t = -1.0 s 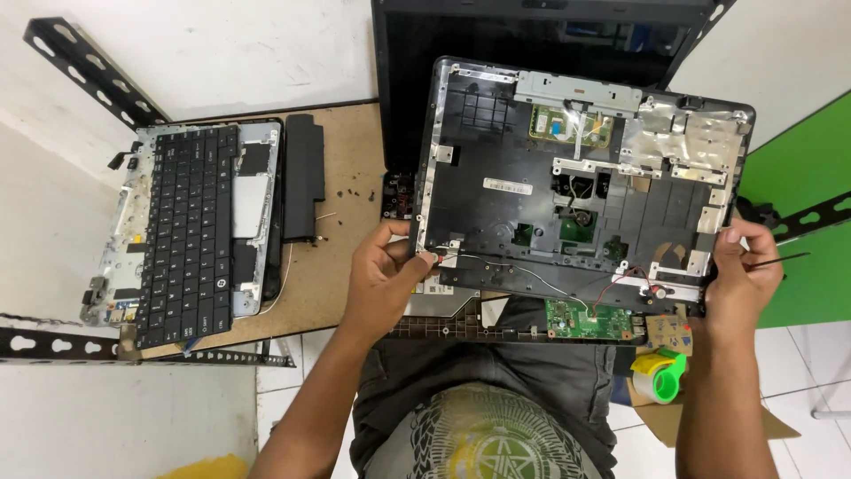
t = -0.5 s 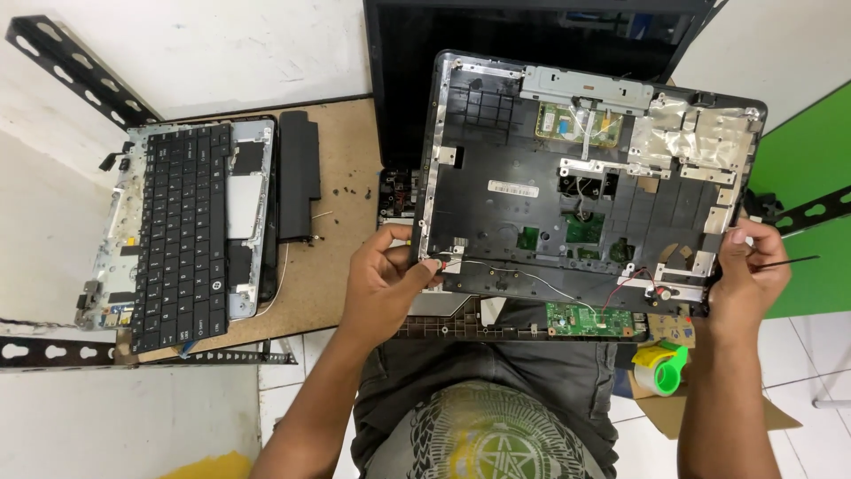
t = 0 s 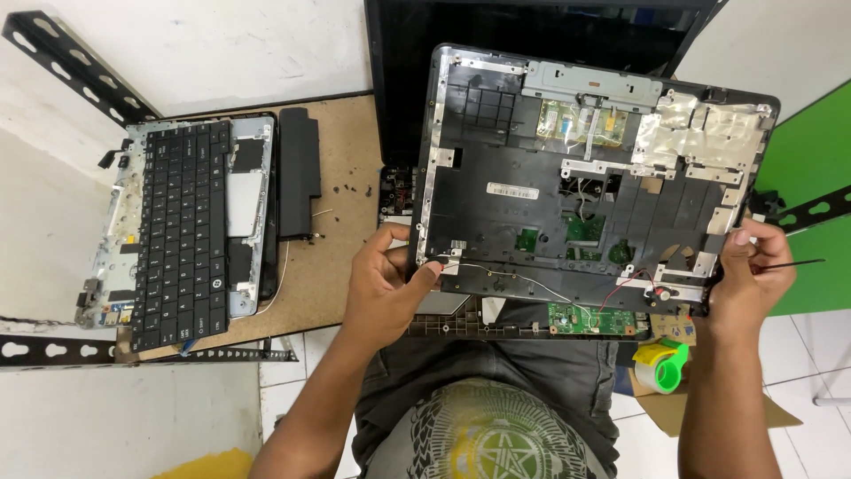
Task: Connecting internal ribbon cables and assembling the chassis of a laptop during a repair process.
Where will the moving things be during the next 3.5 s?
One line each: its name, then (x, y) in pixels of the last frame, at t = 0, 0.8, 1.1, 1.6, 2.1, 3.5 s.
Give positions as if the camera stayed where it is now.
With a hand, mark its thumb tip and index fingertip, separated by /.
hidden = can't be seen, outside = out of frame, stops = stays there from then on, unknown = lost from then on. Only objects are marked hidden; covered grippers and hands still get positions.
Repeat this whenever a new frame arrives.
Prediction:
black laptop palmrest cover: (590, 180) (583, 235) (586, 236) (587, 237) (588, 239) (522, 101)
thin black screwdriver: (786, 265) (810, 262) (809, 261) (810, 261) (804, 258) hidden
left hand: (440, 263)/(425, 249) (413, 247)/(404, 250) (402, 237)/(412, 245) (406, 239)/(405, 252) (405, 238)/(411, 244) (383, 134)/(389, 116)
right hand: (740, 230)/(739, 232) (744, 245)/(755, 255) (744, 244)/(752, 248) (750, 242)/(755, 251) (747, 239)/(752, 252) (641, 121)/(642, 130)

